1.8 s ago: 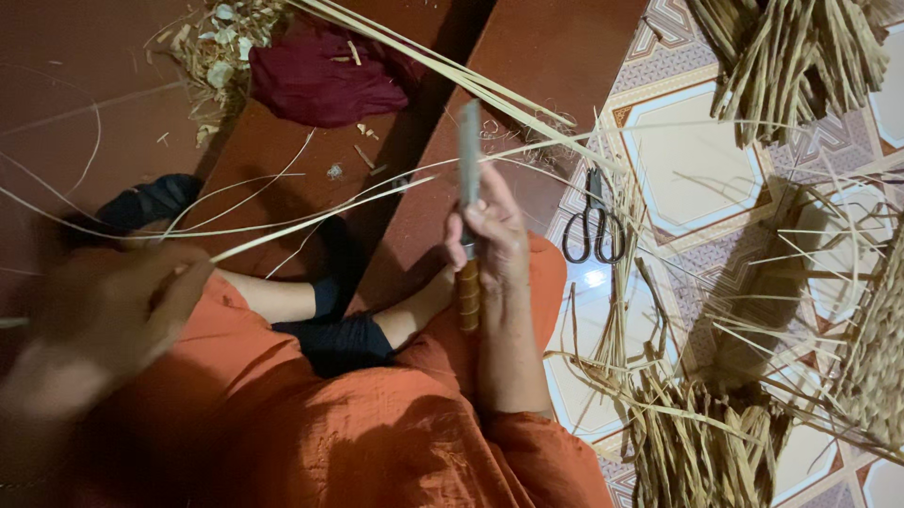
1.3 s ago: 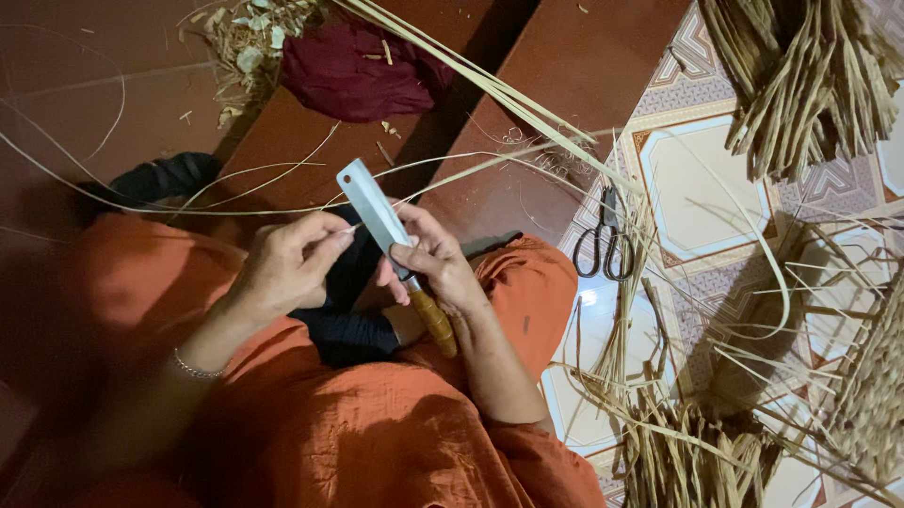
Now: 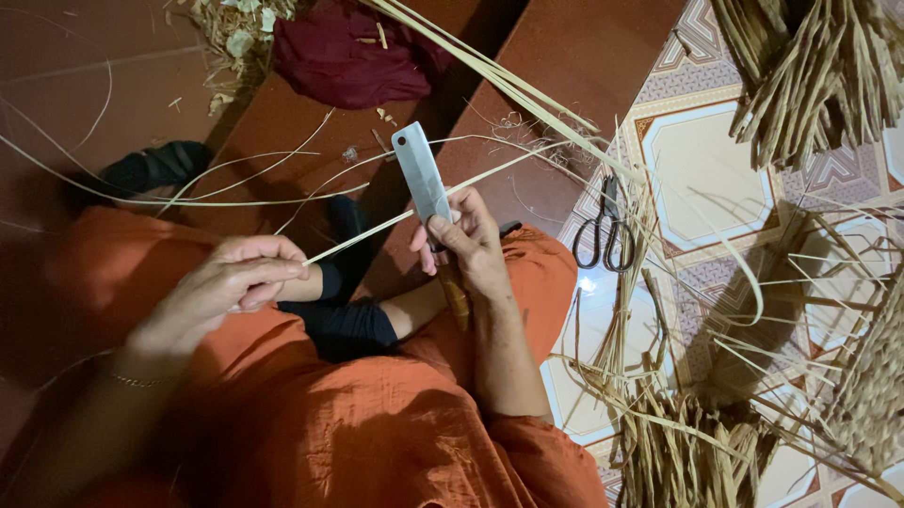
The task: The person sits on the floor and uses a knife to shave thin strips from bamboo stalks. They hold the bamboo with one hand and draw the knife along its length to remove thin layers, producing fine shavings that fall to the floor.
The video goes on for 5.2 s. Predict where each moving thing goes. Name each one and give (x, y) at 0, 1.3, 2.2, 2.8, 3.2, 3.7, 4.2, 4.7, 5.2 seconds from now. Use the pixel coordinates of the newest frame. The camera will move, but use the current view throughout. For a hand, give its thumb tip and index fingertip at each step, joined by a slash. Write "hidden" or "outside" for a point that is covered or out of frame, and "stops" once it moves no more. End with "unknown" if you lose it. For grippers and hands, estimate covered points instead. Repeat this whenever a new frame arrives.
knife with wooden handle: (435, 229) (400, 250) (830, 220) (484, 165) (362, 250) (378, 240) (400, 230) (399, 230) (391, 243)
long thin bamboo strip: (367, 234) (364, 238) (393, 279) (360, 184) (322, 219) (333, 227) (337, 233) (333, 236) (327, 251)
left hand: (294, 264)/(303, 271) (337, 260)/(345, 238) (333, 292)/(336, 295) (325, 216)/(327, 218) (321, 226)/(321, 233) (317, 246)/(322, 248) (294, 260)/(303, 264) (317, 228)/(321, 229) (298, 184)/(303, 194)
right hand: (436, 217)/(435, 204) (396, 239)/(393, 218) (827, 229)/(862, 171) (486, 126)/(476, 118) (352, 240)/(339, 205) (367, 222)/(365, 207) (391, 211)/(391, 203) (390, 211)/(390, 201) (382, 225)/(381, 215)

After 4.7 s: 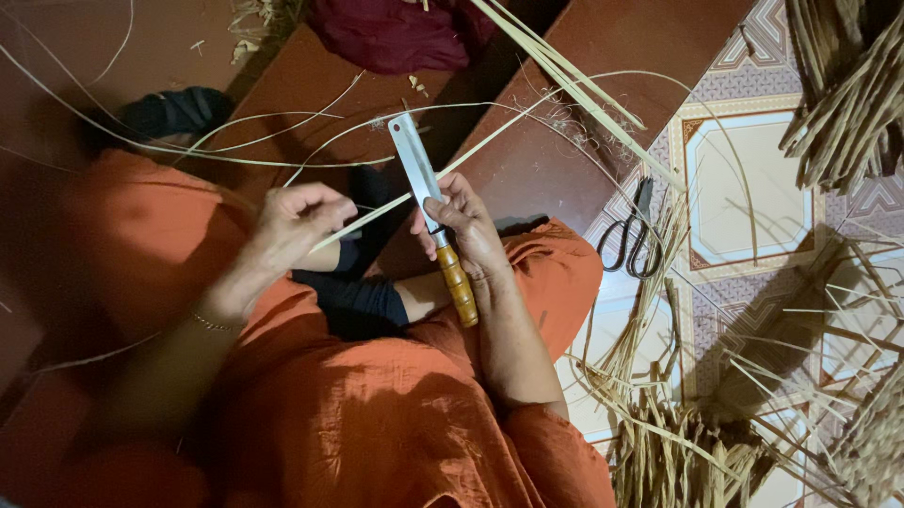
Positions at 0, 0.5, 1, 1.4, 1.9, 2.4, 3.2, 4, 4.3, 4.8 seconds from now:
knife with wooden handle: (435, 220) (425, 233) (412, 250) (410, 253) (430, 242) (452, 228) (477, 224) (431, 247) (437, 242) (460, 236)
long thin bamboo strip: (367, 219) (361, 234) (352, 243) (374, 231) (374, 234) (365, 229) (342, 233) (388, 234) (381, 236) (373, 242)
left hand: (351, 208)/(355, 209) (338, 161)/(341, 171) (322, 140)/(303, 105) (368, 236)/(369, 238) (338, 255)/(342, 252) (291, 267)/(296, 267) (203, 276)/(210, 270) (379, 245)/(378, 246) (345, 256)/(348, 260) (297, 280)/(301, 282)
right hand: (428, 200)/(429, 189) (418, 214)/(418, 203) (404, 233)/(404, 218) (400, 237)/(399, 221) (424, 222)/(424, 209) (449, 207)/(448, 195) (478, 199)/(478, 189) (424, 227)/(425, 214) (433, 220)/(434, 215) (460, 211)/(459, 207)

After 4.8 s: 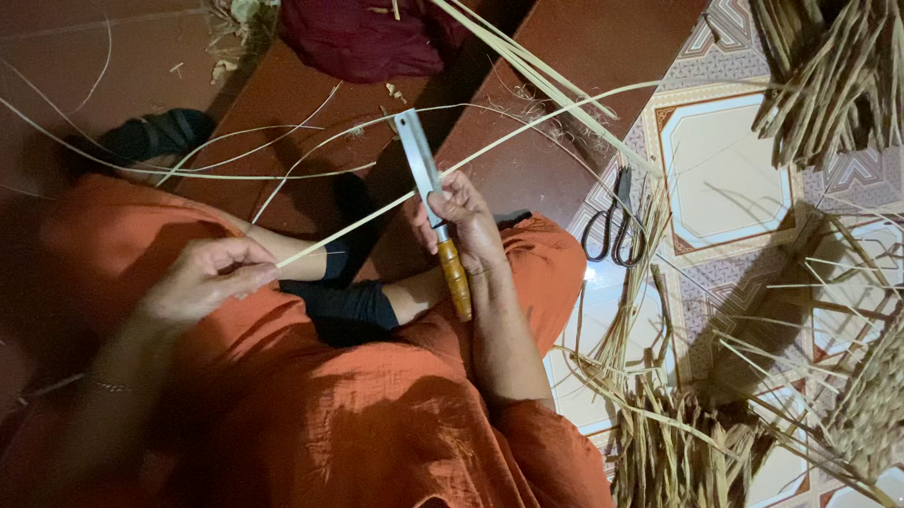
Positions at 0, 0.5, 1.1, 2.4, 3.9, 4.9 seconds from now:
knife with wooden handle: (436, 216) (470, 203) (395, 248) (422, 240) (436, 225) (405, 240)
long thin bamboo strip: (349, 227) (347, 222) (338, 202) (350, 210) (347, 228) (373, 224)
left hand: (273, 271)/(278, 273) (239, 270)/(246, 271) (340, 207)/(343, 203) (341, 221)/(344, 215) (289, 252)/(291, 245) (366, 231)/(365, 230)
right hand: (435, 189)/(434, 186) (469, 174)/(474, 172) (384, 234)/(379, 180) (416, 212)/(411, 183) (435, 200)/(434, 198) (399, 223)/(397, 213)

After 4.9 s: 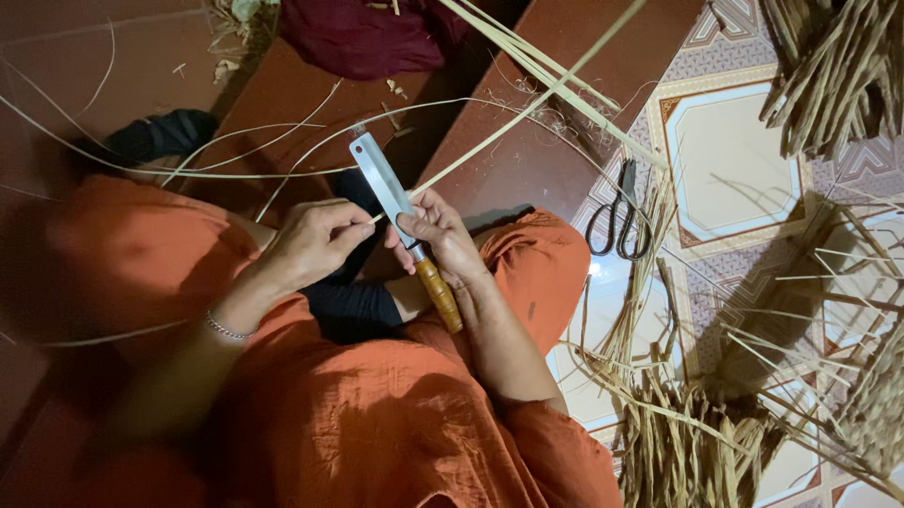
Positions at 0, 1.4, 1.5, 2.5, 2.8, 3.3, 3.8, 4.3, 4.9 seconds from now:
knife with wooden handle: (408, 234) (454, 215) (466, 210) (453, 213) (468, 210) (527, 195) (421, 236) (419, 237) (460, 222)
long thin bamboo strip: (376, 219) (345, 228) (331, 232) (375, 217) (348, 230) (309, 221) (366, 211) (369, 229) (341, 248)
left hand: (370, 226)/(369, 225) (298, 252)/(303, 246) (279, 256)/(286, 250) (375, 222)/(382, 220) (340, 237)/(348, 234) (311, 233)/(314, 211) (364, 212)/(373, 213) (365, 236)/(372, 238) (330, 256)/(339, 251)
right hand: (401, 217)/(400, 208) (451, 193)/(450, 189) (467, 187)/(466, 183) (448, 194)/(449, 190) (468, 187)/(467, 183) (531, 164)/(526, 157) (418, 226)/(404, 188) (418, 224)/(415, 207) (465, 206)/(464, 188)

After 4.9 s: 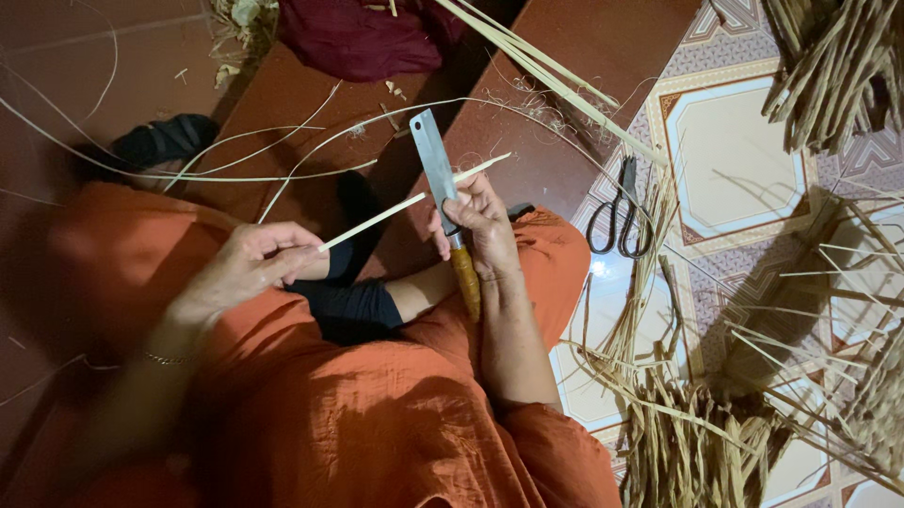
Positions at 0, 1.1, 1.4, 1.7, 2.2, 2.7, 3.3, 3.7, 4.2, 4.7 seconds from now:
knife with wooden handle: (448, 217) (445, 210) (541, 185) (534, 194) (385, 250) (408, 235) (444, 221) (456, 213) (432, 219) (422, 225)
long thin bamboo strip: (326, 246) (346, 221) (317, 261) (306, 241) (340, 224) (344, 230) (319, 237) (305, 231) (320, 232) (327, 234)
left hand: (315, 253)/(325, 248) (345, 223)/(353, 214) (282, 266)/(293, 276) (286, 258)/(299, 246) (352, 221)/(356, 214) (336, 242)/(346, 239) (284, 261)/(297, 252) (241, 262)/(255, 255) (291, 251)/(303, 235) (312, 241)/(318, 238)
right hand: (452, 200)/(452, 183) (443, 190)/(437, 173) (551, 161)/(551, 138) (544, 174)/(536, 134) (377, 238)/(371, 215) (405, 220)/(401, 202) (446, 204)/(445, 185) (459, 196)/(459, 179) (430, 203)/(431, 189) (419, 209)/(420, 196)

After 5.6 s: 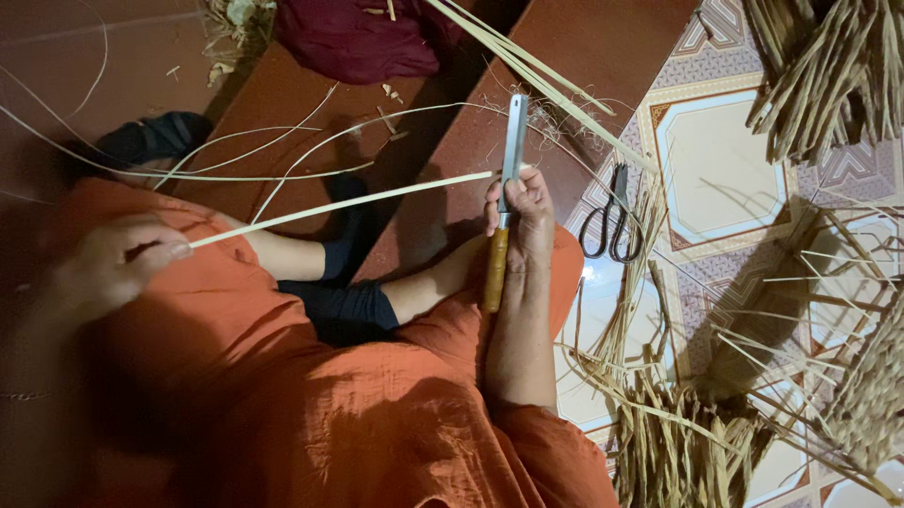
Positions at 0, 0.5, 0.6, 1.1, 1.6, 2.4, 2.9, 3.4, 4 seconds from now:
knife with wooden handle: (506, 203) (499, 186) (527, 183) (506, 171) (390, 155) (415, 188) (363, 150) (252, 130) (278, 134)
long thin bamboo strip: (290, 219) (184, 100) (186, 79) outside (219, 83) (178, 119) (139, 96) (124, 110) (193, 69)
left hand: (182, 243)/(192, 241) (59, 107)/(75, 100) (51, 90)/(66, 81) (63, 74)/(76, 56) (194, 77)/(198, 74) outside unknown
right hand: (511, 182)/(511, 175) (510, 131)/(504, 130) (539, 133)/(531, 130) (516, 133)/(515, 131) (383, 125)/(377, 94) (420, 135)/(401, 114) (356, 123)/(346, 111) (224, 91)/(214, 86) (250, 104)/(242, 84)

